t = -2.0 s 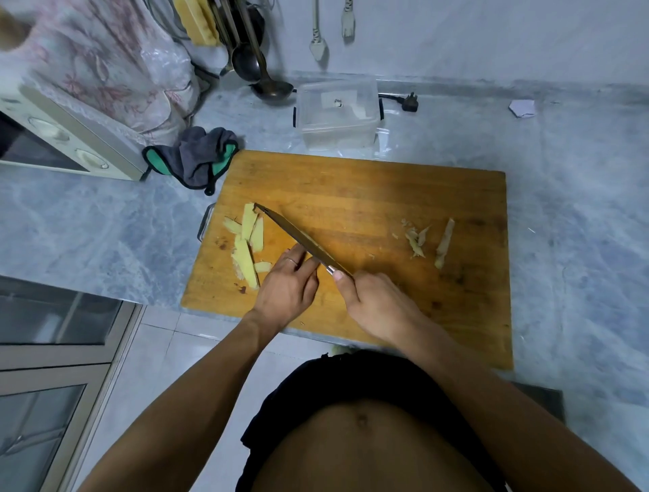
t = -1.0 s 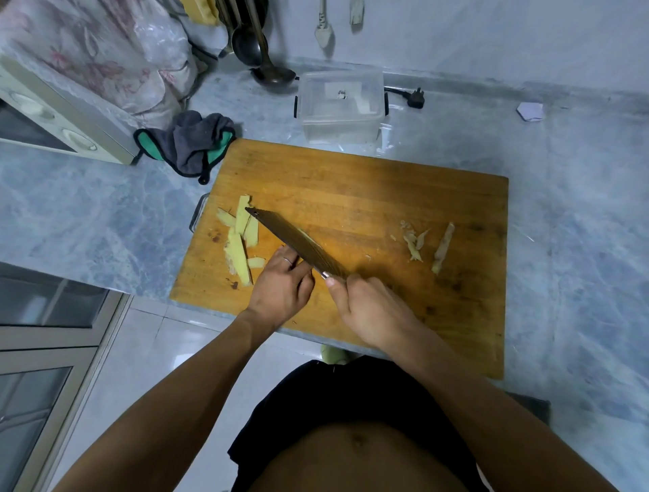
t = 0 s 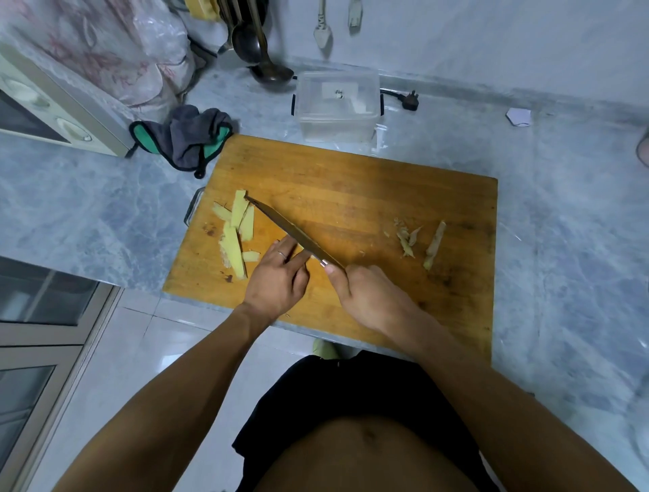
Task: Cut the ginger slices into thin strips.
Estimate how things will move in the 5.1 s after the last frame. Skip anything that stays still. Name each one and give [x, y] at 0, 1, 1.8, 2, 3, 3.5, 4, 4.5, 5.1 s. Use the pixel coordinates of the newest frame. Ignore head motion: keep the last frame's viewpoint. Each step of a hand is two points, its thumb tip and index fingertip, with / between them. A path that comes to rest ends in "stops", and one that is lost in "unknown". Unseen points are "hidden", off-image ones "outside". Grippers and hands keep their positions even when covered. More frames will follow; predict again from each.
right hand: [327, 259]/[347, 295] [323, 263]/[338, 290] [324, 264]/[337, 290] [325, 263]/[338, 291] [328, 265]/[340, 289] [324, 266]/[340, 290] [322, 266]/[334, 287] [325, 265]/[338, 294] [316, 262]/[330, 286]

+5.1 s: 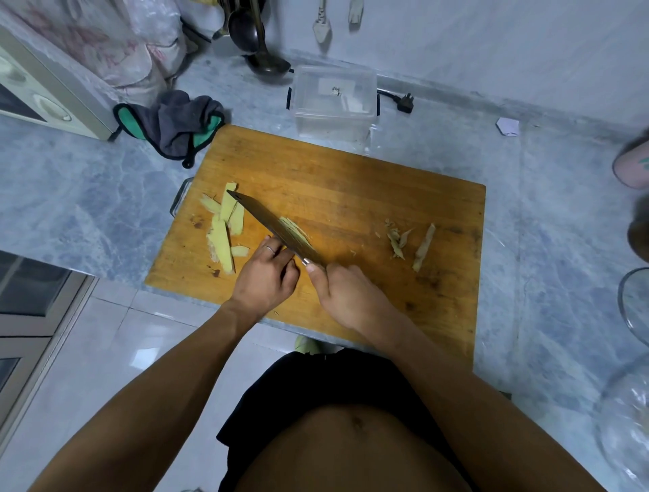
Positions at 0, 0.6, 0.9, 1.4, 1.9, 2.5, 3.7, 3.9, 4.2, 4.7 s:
right hand: [308, 260]/[321, 284] [317, 262]/[328, 293] [313, 263]/[326, 290] [315, 263]/[334, 297] [315, 266]/[327, 293] [313, 262]/[324, 289] [314, 266]/[330, 296] [307, 261]/[319, 284] [316, 264]/[334, 296] [311, 262]/[324, 287]

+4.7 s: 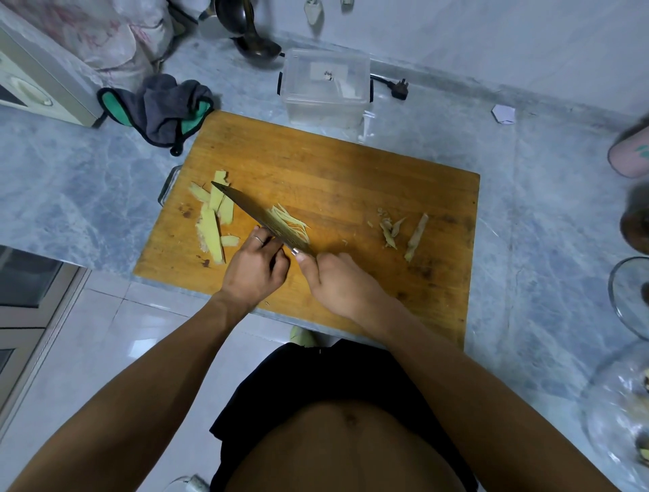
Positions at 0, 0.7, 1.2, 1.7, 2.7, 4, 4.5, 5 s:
cleaver with dark patterned blade: [265, 217] [269, 220] [275, 224] [271, 218] [280, 226] [264, 217] [273, 225] [282, 234]
right hand: [301, 251]/[314, 276] [304, 249]/[319, 284] [319, 255]/[334, 294] [308, 247]/[318, 278] [319, 255]/[330, 288] [303, 249]/[317, 278] [312, 254]/[329, 287] [323, 261]/[338, 294]

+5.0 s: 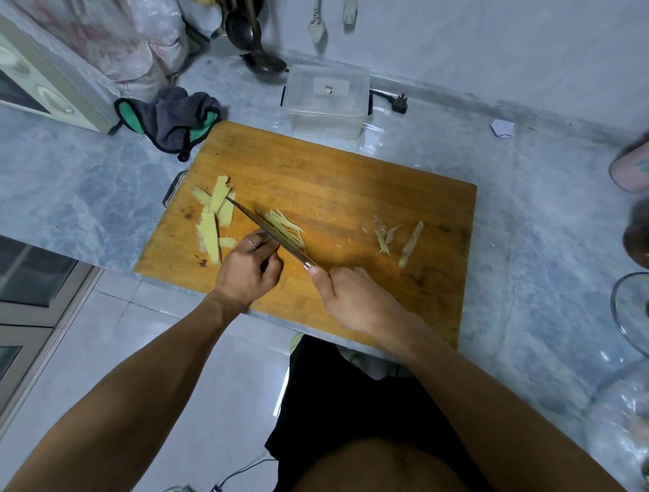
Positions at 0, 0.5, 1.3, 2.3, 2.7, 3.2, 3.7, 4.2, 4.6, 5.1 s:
cleaver with dark patterned blade: [274, 233] [269, 230] [275, 232] [277, 238] [269, 229] [271, 229] [274, 229] [266, 222] [271, 219] [270, 228]
right hand: [312, 261]/[327, 295] [309, 260]/[321, 294] [316, 265]/[326, 299] [318, 267]/[333, 300] [307, 259]/[317, 287] [310, 256]/[326, 296] [312, 258]/[334, 298] [303, 250]/[321, 291] [309, 247]/[323, 291] [309, 254]/[326, 295]

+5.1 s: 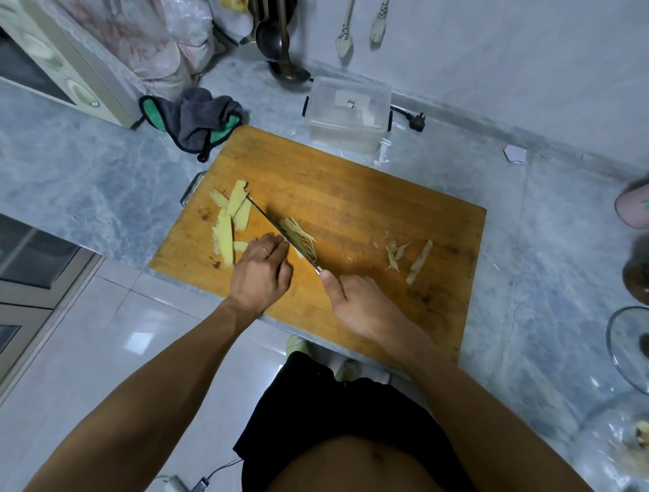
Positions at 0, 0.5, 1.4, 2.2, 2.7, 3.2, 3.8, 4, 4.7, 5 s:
cleaver with dark patterned blade: [288, 239] [288, 236] [285, 233] [289, 234] [312, 230] [302, 258] [307, 251] [301, 253] [336, 191] [331, 194]
left hand: [283, 260]/[283, 247] [285, 269]/[291, 254] [285, 270]/[288, 257] [285, 268]/[289, 255] [233, 226]/[240, 220] [293, 222]/[295, 220] [313, 220]/[314, 216] [308, 208]/[307, 212] [279, 231]/[286, 230] [286, 236]/[301, 223]
right hand: [324, 268]/[337, 308] [324, 265]/[328, 303] [319, 266]/[326, 305] [319, 266]/[326, 306] [335, 266]/[358, 285] [330, 294]/[357, 284] [332, 283]/[360, 277] [333, 285]/[361, 280] [360, 229]/[374, 266] [353, 234]/[366, 267]

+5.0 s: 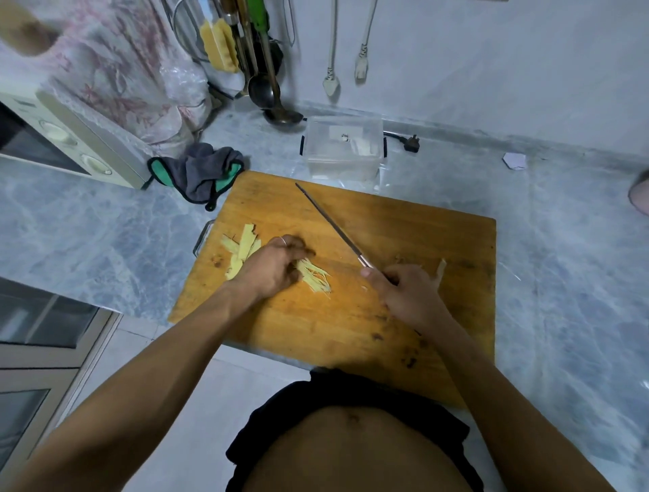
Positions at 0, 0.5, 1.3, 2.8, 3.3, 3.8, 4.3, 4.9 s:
cleaver with dark patterned blade: [338, 229] [341, 228] [332, 193] [331, 216] [330, 188] [328, 187] [327, 185] [294, 152]
bunch of thin ginger strips: [313, 275] [318, 283] [276, 206] [273, 198] [273, 198] [281, 185] [282, 186] [264, 181]
long narrow ginger slice: hidden hidden [279, 227] [280, 214] [280, 214] hidden hidden [277, 207]
left hand: [298, 273]/[311, 258] [315, 285]/[324, 272] [279, 213]/[277, 210] [303, 280]/[310, 277] [287, 241]/[289, 238] [269, 198]/[270, 199] [274, 202]/[272, 196] [274, 218]/[277, 212]
right hand: [364, 266]/[382, 297] [366, 265]/[382, 296] [362, 224]/[380, 259] [365, 246]/[389, 279] [363, 221]/[382, 255] [359, 217]/[378, 248] [358, 216]/[375, 248] [296, 214]/[313, 210]

